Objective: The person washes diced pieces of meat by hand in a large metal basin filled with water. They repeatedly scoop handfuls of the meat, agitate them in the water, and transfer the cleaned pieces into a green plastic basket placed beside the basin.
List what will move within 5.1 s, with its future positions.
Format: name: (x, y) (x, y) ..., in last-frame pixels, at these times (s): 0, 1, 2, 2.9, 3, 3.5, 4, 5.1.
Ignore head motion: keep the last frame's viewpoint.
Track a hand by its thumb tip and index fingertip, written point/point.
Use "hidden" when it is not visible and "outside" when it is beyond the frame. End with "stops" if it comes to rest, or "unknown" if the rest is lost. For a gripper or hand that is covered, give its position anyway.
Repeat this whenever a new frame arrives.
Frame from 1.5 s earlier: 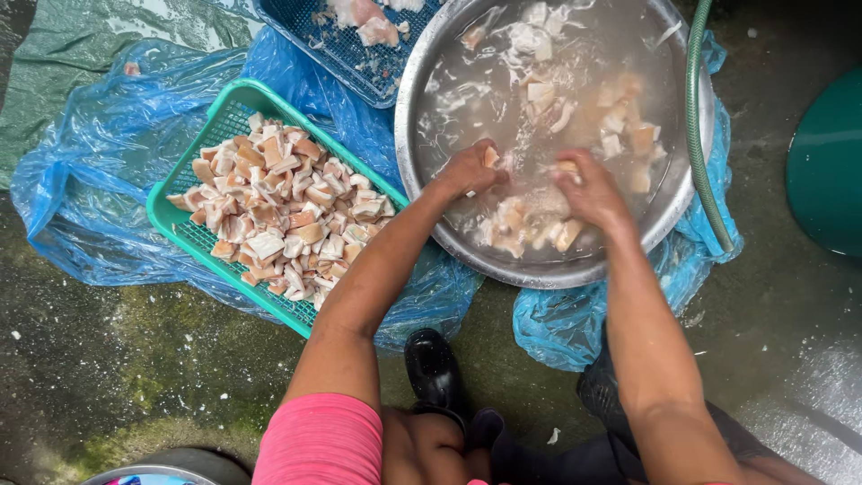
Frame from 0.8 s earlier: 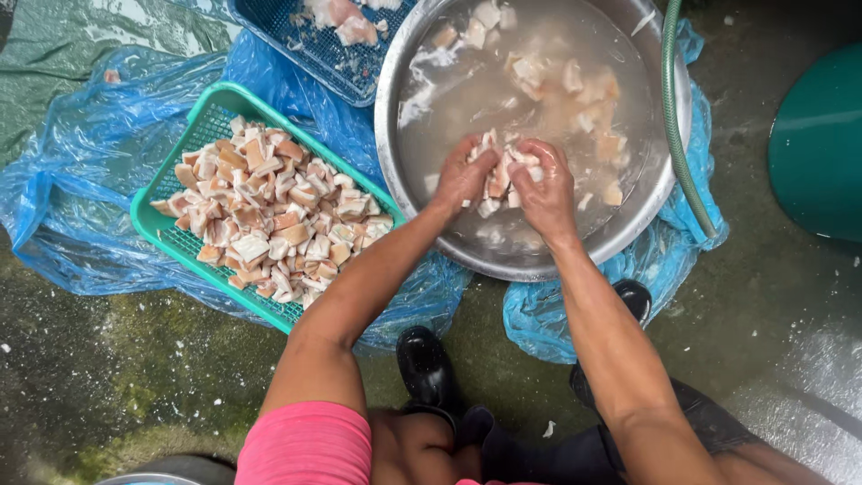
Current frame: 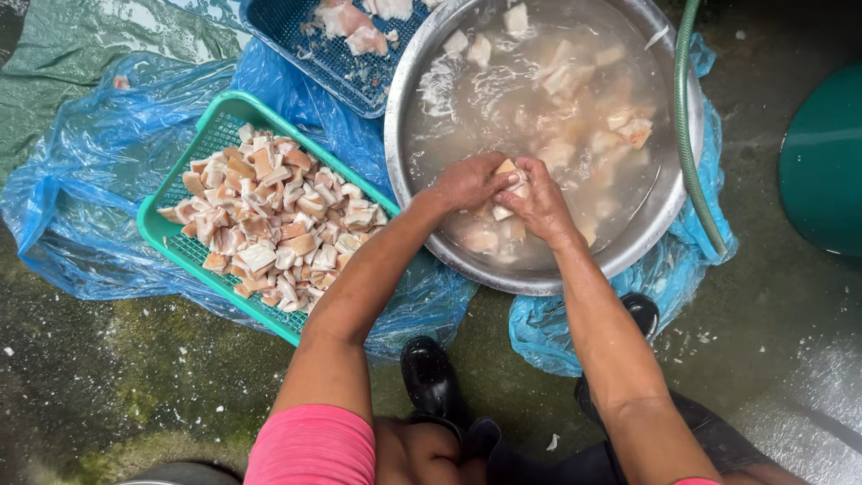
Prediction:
handful of diced meat: (509, 183) (536, 195) hidden hidden hidden (523, 223) (516, 220) (366, 161)
left hand: (518, 178)/(509, 163) (502, 189)/(494, 153) (459, 133)/(448, 98) (453, 84)/(456, 87) (472, 108)/(476, 119) (522, 192)/(507, 196) (515, 182)/(507, 174) (351, 166)/(342, 140)
right hand: (502, 196)/(518, 158) (550, 186)/(557, 152) (607, 90)/(613, 72) (460, 117)/(453, 94) (464, 131)/(456, 117) (551, 185)/(567, 172) (531, 186)/(526, 174) (386, 152)/(378, 119)

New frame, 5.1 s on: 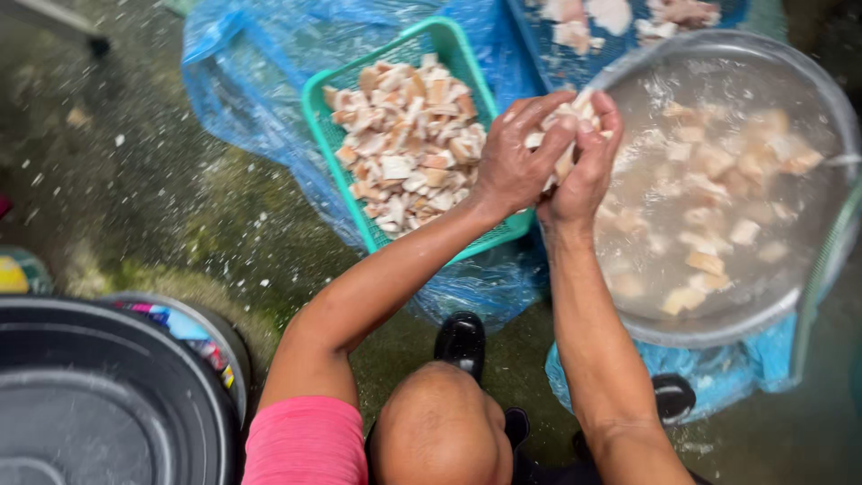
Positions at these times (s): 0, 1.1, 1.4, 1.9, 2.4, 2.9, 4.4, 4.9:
handful of diced meat: (568, 132) (461, 168) (480, 188) hidden hidden hidden hidden hidden
handful of diced meat: hidden hidden hidden hidden (657, 205) (677, 200) (649, 204) (659, 209)
left hand: (565, 129)/(566, 101) (453, 192)/(461, 152) (606, 228)/(639, 180) (679, 200)/(644, 177) (649, 232)/(666, 177) (674, 213)/(671, 181) (656, 195)/(651, 181) (642, 215)/(634, 166)
right hand: (591, 133)/(595, 99) (467, 174)/(466, 154) (676, 223)/(698, 211) (678, 213)/(664, 214) (663, 204)/(662, 193) (697, 206)/(704, 201) (658, 218)/(671, 197) (741, 242)/(791, 228)

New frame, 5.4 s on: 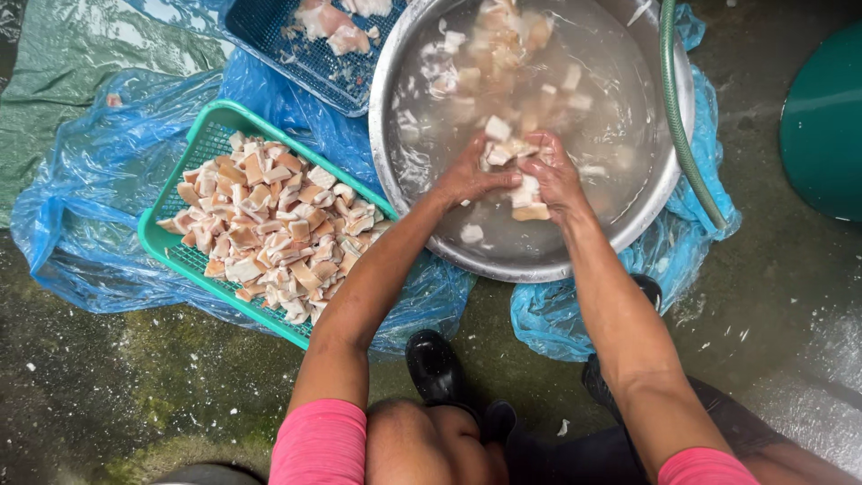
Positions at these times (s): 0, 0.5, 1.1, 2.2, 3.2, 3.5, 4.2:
handful of diced meat: (513, 159) (511, 172) (516, 159) (514, 186) (504, 170) (501, 179) hidden
left hand: (518, 182)/(500, 138) (503, 163)/(486, 145) (504, 155)/(504, 150) (520, 186)/(517, 169) (507, 156)/(506, 145) (500, 165)/(492, 155) (502, 172)/(461, 164)
right hand: (521, 163)/(528, 137) (538, 138)/(548, 116) (513, 175)/(528, 143) (526, 177)/(534, 154) (512, 185)/(509, 165) (499, 172)/(500, 161) (579, 161)/(588, 142)

